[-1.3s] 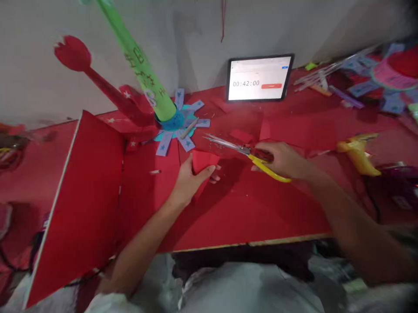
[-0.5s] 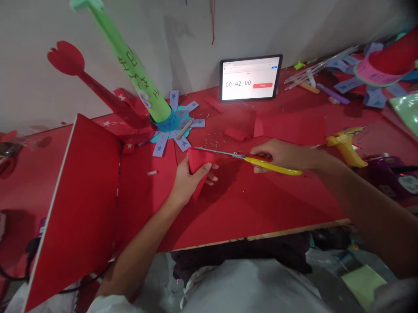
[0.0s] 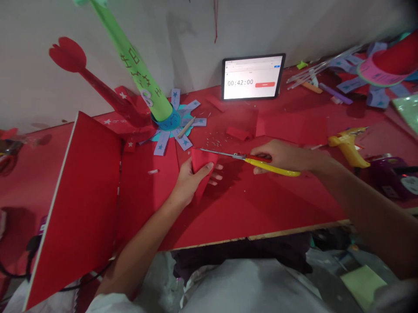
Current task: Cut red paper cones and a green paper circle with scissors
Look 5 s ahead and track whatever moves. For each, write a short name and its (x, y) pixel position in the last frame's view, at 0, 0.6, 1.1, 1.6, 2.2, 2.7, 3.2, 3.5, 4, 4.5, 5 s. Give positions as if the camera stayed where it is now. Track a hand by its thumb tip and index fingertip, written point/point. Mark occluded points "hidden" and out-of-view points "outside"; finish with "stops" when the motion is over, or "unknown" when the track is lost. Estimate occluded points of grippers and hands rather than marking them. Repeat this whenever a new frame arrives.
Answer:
red paper cone: (202, 167) (203, 168) (204, 172) (204, 175) (204, 160) (202, 160) (206, 161) stops
scissors with yellow and red handles: hidden (245, 159) (246, 160) (246, 162) (249, 156) (249, 157) (252, 157) (252, 157) (251, 158) (252, 157) (254, 155)
left hand: (217, 162)/(211, 161) (217, 164)/(212, 165) (217, 168)/(215, 174) (213, 176)/(218, 181) (217, 167)/(205, 151) (212, 162)/(203, 149) (214, 164)/(206, 152) (218, 167)/(209, 153) (218, 166)/(212, 159) (218, 166)/(213, 159) (221, 168)/(208, 155)

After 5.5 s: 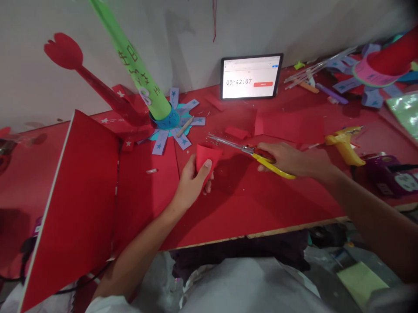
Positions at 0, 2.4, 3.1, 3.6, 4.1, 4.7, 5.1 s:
left hand: (212, 158)/(206, 165) (209, 160)/(213, 165) (189, 161)/(203, 170) (193, 167)/(207, 163) (215, 176)/(203, 153) (211, 168)/(202, 157) (210, 170)/(204, 165)

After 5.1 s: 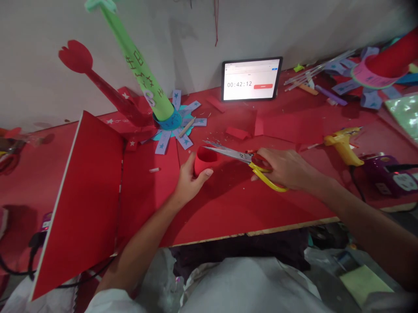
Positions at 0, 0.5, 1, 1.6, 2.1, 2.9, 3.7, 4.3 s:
red paper cone: (204, 163) (206, 164) (207, 165) (208, 164) (209, 169) (210, 173) (212, 179) (210, 181)
left hand: (211, 168)/(205, 164) (210, 170)/(207, 173) (209, 171)/(209, 176) (208, 170)/(210, 176) (206, 171)/(218, 176) (202, 172)/(224, 179) (201, 173)/(229, 190) (195, 176)/(225, 196)

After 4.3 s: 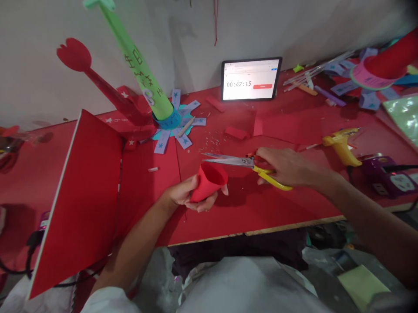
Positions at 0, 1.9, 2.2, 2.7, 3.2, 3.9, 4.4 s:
red paper cone: (209, 181) (207, 155) (207, 159) (207, 161) (207, 161) (210, 164) (212, 156)
scissors with yellow and red handles: (251, 164) (251, 148) (247, 156) (248, 158) (248, 157) (249, 157) (254, 152)
left hand: (194, 175)/(224, 196) (210, 162)/(206, 152) (216, 168)/(207, 150) (215, 170)/(209, 155) (216, 171)/(212, 157) (217, 175)/(214, 167) (211, 168)/(210, 156)
right hand: (253, 177)/(260, 166) (250, 166)/(257, 158) (247, 169)/(256, 163) (250, 167)/(259, 165) (249, 171)/(256, 163) (250, 170)/(258, 161) (249, 163)/(263, 159)

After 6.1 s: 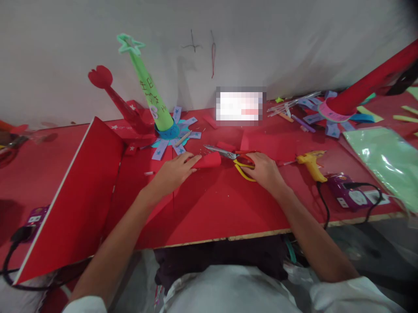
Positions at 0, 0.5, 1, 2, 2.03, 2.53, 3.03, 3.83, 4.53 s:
red paper cone: (206, 161) (206, 161) (213, 164) (211, 175) (211, 175) (209, 167) (201, 117) (180, 101) (169, 99)
scissors with yellow and red handles: (234, 157) (234, 160) (234, 160) (234, 160) (234, 160) (234, 160) (233, 159) (230, 165) (227, 171)
left hand: (194, 168)/(200, 157) (195, 164)/(202, 164) (210, 158)/(211, 149) (198, 155)/(203, 159) (199, 155)/(203, 158) (203, 153)/(205, 154) (209, 101)/(204, 108) (189, 76)/(189, 81) (167, 69)/(171, 92)
right hand: (241, 165)/(241, 157) (222, 174)/(220, 150) (203, 170)/(201, 157) (203, 180)/(202, 176) (204, 180)/(202, 174) (212, 166)/(202, 162) (238, 151)/(234, 155) unknown

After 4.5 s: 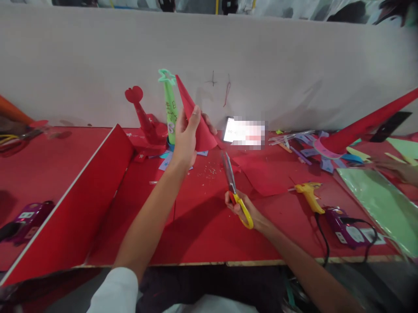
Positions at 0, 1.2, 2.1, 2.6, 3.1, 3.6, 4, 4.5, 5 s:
red paper cone: (196, 122) (211, 125) (210, 126) (210, 125) (210, 125) (210, 126) (211, 126) (213, 126) (210, 123)
left hand: (202, 101)/(198, 116) (220, 114)/(214, 121) (217, 112)/(214, 121) (216, 112)/(214, 120) (215, 110)/(214, 120) (209, 109)/(213, 115) (216, 118)/(217, 120) (218, 115)/(219, 120) (213, 108)/(213, 115)
right hand: (234, 206)/(229, 204) (229, 202)/(233, 204) (227, 202)/(233, 204) (227, 203)/(235, 205) (225, 203)/(235, 206) (226, 202)/(235, 206) (229, 204)/(236, 207) (236, 207)/(232, 206) (230, 201)/(232, 204)

